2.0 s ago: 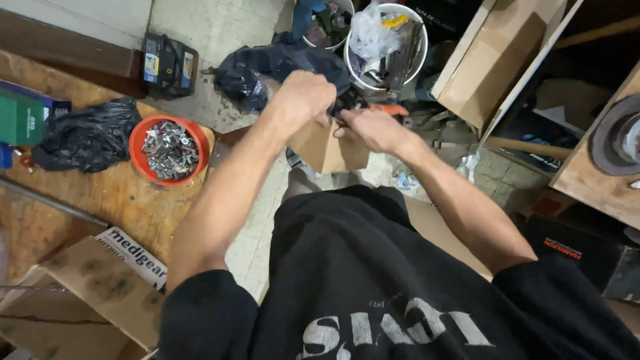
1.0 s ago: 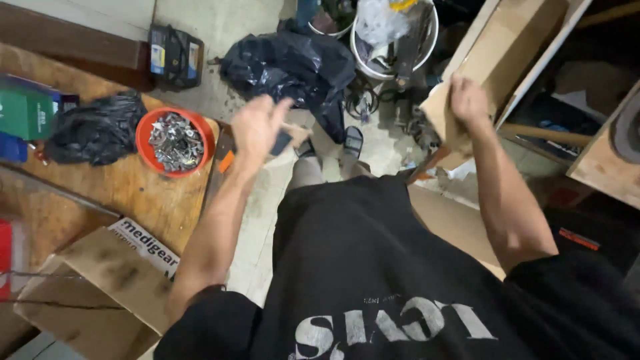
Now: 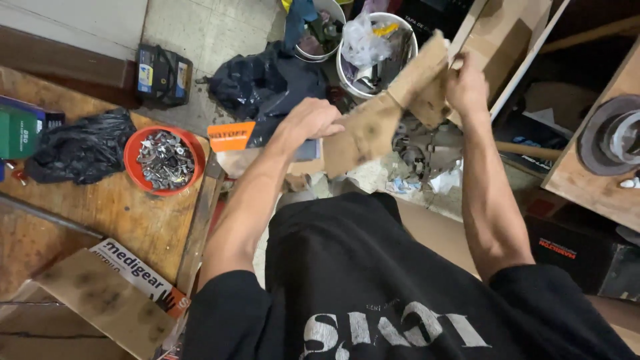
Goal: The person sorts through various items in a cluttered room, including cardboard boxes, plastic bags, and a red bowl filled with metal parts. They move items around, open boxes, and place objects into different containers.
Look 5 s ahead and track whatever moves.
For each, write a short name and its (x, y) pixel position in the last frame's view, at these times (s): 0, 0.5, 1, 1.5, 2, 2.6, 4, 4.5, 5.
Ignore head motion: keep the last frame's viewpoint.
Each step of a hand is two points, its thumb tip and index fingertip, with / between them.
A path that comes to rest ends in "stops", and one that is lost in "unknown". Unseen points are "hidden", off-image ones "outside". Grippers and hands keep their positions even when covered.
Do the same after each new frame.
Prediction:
orange and black cardboard packaging: (358, 135) (367, 149) (359, 149) (326, 149) (314, 104) (346, 128) (373, 152) (353, 153) (383, 126)
left hand: (344, 127)/(327, 122) (354, 137)/(333, 128) (351, 150)/(344, 154) (289, 150)/(288, 155) (269, 57)/(258, 74) (256, 77)/(266, 79) (336, 110)/(329, 112) (291, 76)/(281, 93) (251, 48)/(252, 76)
right hand: (455, 68)/(459, 54) (357, 108)/(372, 109) (382, 92)/(391, 105) (463, 107)/(462, 113) (400, 90)/(398, 90) (352, 108)/(365, 61) (358, 125)/(364, 113) (352, 111)/(361, 108) (422, 97)/(374, 93)

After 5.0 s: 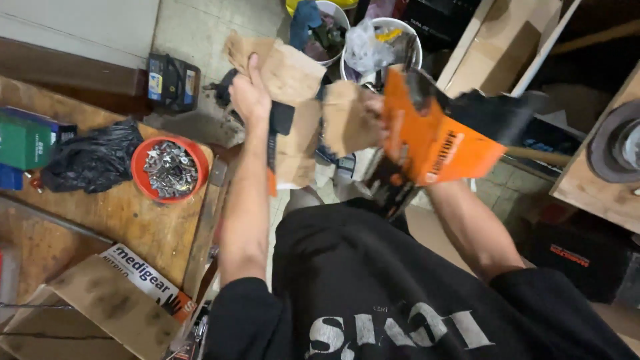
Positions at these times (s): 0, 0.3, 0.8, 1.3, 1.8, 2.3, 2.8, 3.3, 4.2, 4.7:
orange and black cardboard packaging: (385, 135) (362, 146) (358, 166) (370, 172) (347, 140) (345, 142) (344, 142) (348, 127) (354, 134) (310, 112)
large black trash bag: (225, 90) (225, 90) (225, 90) (225, 90) (225, 90) (225, 90) (225, 90) (225, 90) (294, 58) (259, 50)
left hand: (253, 58)/(255, 85) (280, 99)/(285, 118) (331, 140)/(321, 153) (345, 157)/(331, 154) (330, 136)/(328, 137) (325, 131)/(319, 135) (334, 156)/(330, 150) (322, 130)/(328, 135) (289, 108)/(288, 111) (261, 101)/(236, 95)
right hand: (424, 106)/(375, 102) (373, 117)/(352, 131) (376, 140)/(358, 135) (391, 149)/(394, 134) (356, 130)/(373, 102) (392, 108)/(394, 112) (348, 133)/(372, 113) (357, 128)/(361, 117) (364, 141)/(374, 134) (327, 114)/(328, 104)

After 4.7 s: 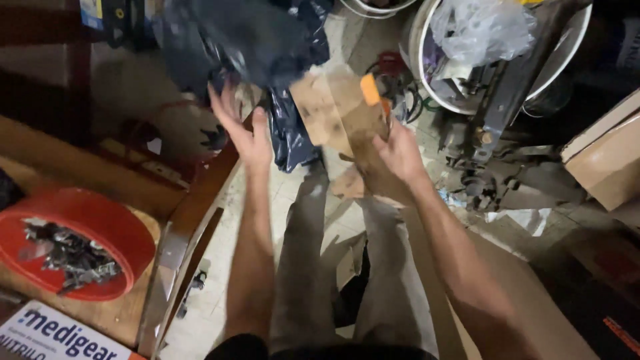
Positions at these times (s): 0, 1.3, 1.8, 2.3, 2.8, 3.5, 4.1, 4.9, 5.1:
orange and black cardboard packaging: (345, 125) (363, 79) (348, 96) (323, 147) (336, 158) hidden hidden hidden hidden
large black trash bag: (255, 50) (291, 53) (304, 50) (268, 121) (215, 165) (293, 152) (251, 204) (417, 65) (388, 91)
left hand: (260, 104)/(212, 90) (304, 94)/(305, 105) (310, 92)/(299, 108) (265, 178)/(280, 181) (191, 312)/(219, 314) outside/(183, 331) outside (329, 177)/(306, 150) (320, 242)/(292, 213)
right hand: (373, 137)/(379, 116) (381, 91)/(394, 71) (369, 106)/(377, 82) (341, 143)/(334, 124) (307, 116)/(304, 99) (355, 124)/(359, 104) (370, 160)/(370, 128) (386, 189)/(394, 144) (335, 251)/(333, 213)

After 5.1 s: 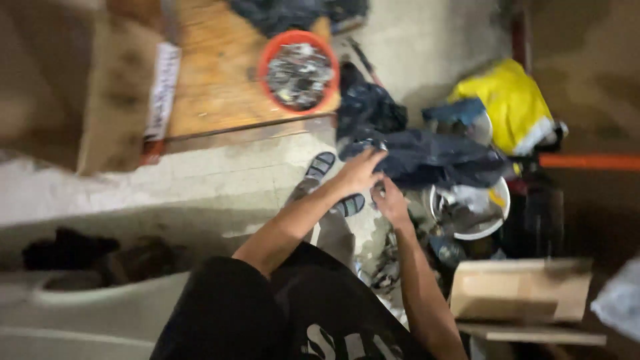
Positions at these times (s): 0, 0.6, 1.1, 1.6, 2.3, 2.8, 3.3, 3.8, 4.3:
large black trash bag: (435, 158) (398, 152) stops
open Medigear cardboard box with gaskets: (85, 95) (85, 95) (91, 76) (71, 75) (57, 76) (56, 76) (51, 73) stops
left hand: (381, 174)/(384, 151) (226, 164)/(227, 144) (78, 155)/(76, 136) (14, 134)/(7, 118) outside (13, 116)/(13, 109) outside outside outside
right hand: (371, 188)/(379, 175) (238, 163)/(238, 148) (86, 76)/(81, 69) (94, 71)/(90, 66) (122, 76)/(132, 76) (71, 119)/(82, 110) outside outside outside

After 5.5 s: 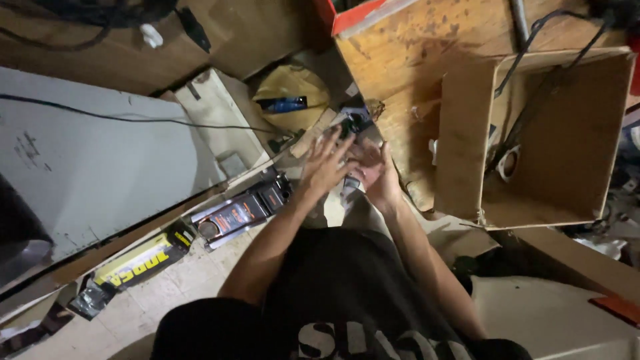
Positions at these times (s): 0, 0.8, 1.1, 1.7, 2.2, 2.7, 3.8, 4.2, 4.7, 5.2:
tan-yellow plastic bag with items: (290, 100) (290, 100) (284, 102) (304, 80) (320, 109) (327, 124) (351, 222) (355, 249) (401, 241) (504, 242)
small dark metal part: (358, 158) (341, 168) (342, 168) (343, 168) hidden hidden hidden hidden hidden hidden
left hand: (357, 165)/(354, 141) (306, 134)/(309, 137) (288, 113)/(284, 126) (304, 118)/(301, 107) (316, 147)/(311, 141) (341, 147)/(341, 144) (331, 223)/(328, 217) (357, 238)/(340, 214) (385, 257)/(383, 242) (511, 296)/(513, 280)
right hand: (388, 144)/(359, 138) (346, 164)/(342, 163) (352, 162)/(349, 163) (347, 161)/(342, 161) (365, 174)/(359, 173) (381, 199)/(384, 184) (348, 281)/(347, 291) (363, 311)/(361, 313) (439, 325)/(434, 315) (574, 325)/(582, 316)

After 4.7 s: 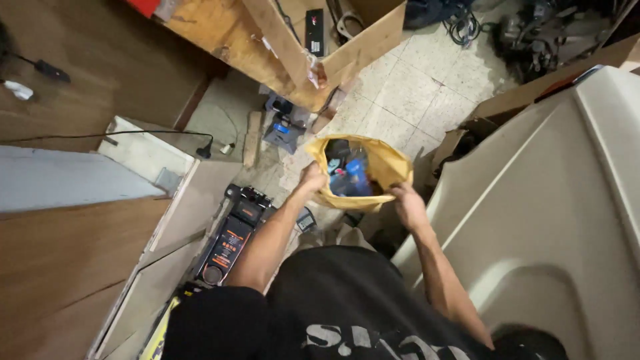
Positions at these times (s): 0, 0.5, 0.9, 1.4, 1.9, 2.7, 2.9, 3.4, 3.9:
open Medigear cardboard box with gaskets: (325, 35) (325, 35) (325, 35) (325, 35) (325, 35) outside outside (328, 169) (303, 187)
tan-yellow plastic bag with items: (358, 173) (436, 114) (449, 118) (474, 42) outside outside stops
left hand: (326, 178)/(321, 169) (421, 126)/(420, 116) (467, 76)/(464, 74) outside outside (281, 30)/(269, 40) (281, 42)/(268, 57) (318, 222)/(311, 237) (334, 210)/(318, 222)
right hand: (395, 202)/(385, 195) (489, 114)/(484, 99) (529, 78)/(539, 54) outside outside outside outside (374, 126)/(361, 124) (336, 168)/(333, 161)

